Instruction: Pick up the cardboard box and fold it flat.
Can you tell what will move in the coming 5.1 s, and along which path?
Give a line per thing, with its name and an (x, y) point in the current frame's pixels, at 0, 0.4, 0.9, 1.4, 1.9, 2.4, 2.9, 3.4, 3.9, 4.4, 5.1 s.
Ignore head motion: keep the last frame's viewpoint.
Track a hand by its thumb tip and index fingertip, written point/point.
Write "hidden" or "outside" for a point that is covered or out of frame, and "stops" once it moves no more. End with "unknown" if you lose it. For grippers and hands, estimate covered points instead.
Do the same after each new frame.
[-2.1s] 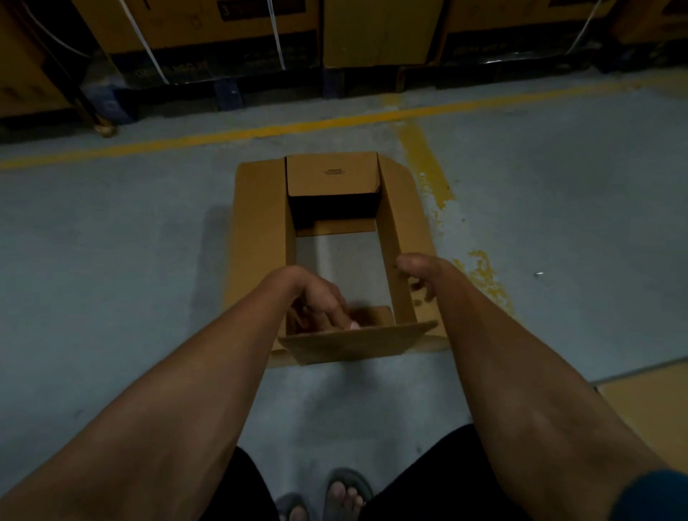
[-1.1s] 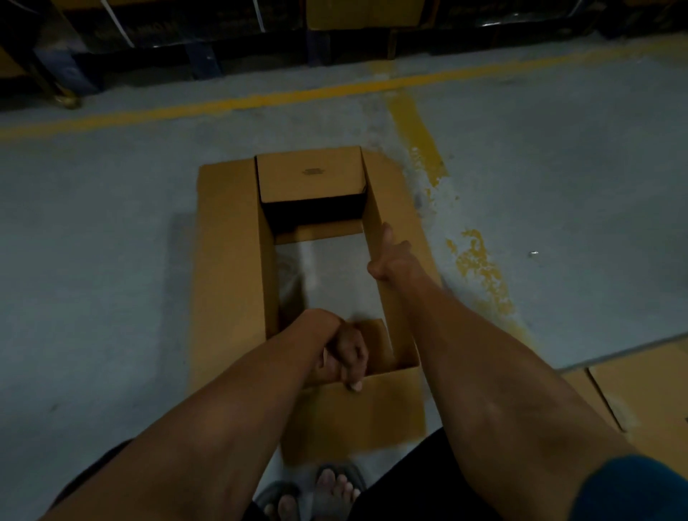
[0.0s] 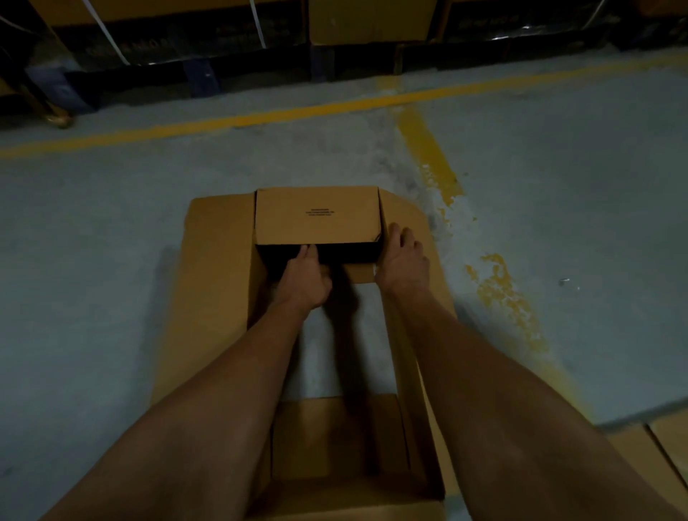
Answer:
brown Crompton cardboard box: (328, 349) (331, 335) (331, 340) (325, 339) (332, 346) (319, 295) (289, 273) (306, 215) (414, 174) hidden hidden
left hand: (325, 277)/(313, 246) (324, 234)/(308, 181) (308, 212)/(316, 195) (264, 272)/(252, 225) (252, 370)/(232, 333) (225, 267)/(200, 233) (144, 177)/(112, 132) outside/(156, 30) outside unknown
right hand: (386, 271)/(398, 232) (385, 278)/(397, 226) (385, 277)/(395, 225) (386, 288)/(398, 237) (404, 326)/(408, 315) (400, 250)/(402, 228) (396, 195)/(401, 168) (378, 208)/(364, 160) (489, 14)/(497, 29) unknown

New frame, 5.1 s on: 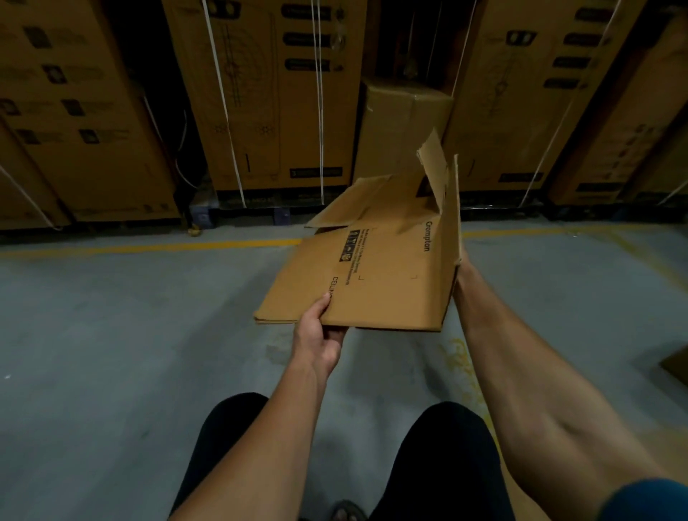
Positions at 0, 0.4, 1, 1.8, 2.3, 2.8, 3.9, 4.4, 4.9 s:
brown Crompton cardboard box: (382, 247) (364, 245) (349, 237) (427, 234) (590, 321) outside outside outside outside
left hand: (335, 297)/(339, 293) (314, 287)/(307, 277) (309, 271)/(300, 267) (374, 279)/(369, 267) (513, 347)/(512, 336) (610, 446)/(613, 447) outside/(613, 512) outside outside
right hand: (431, 246)/(435, 249) (422, 259)/(417, 265) (387, 272)/(382, 290) (455, 306)/(462, 304) (618, 408)/(625, 406) outside outside outside outside

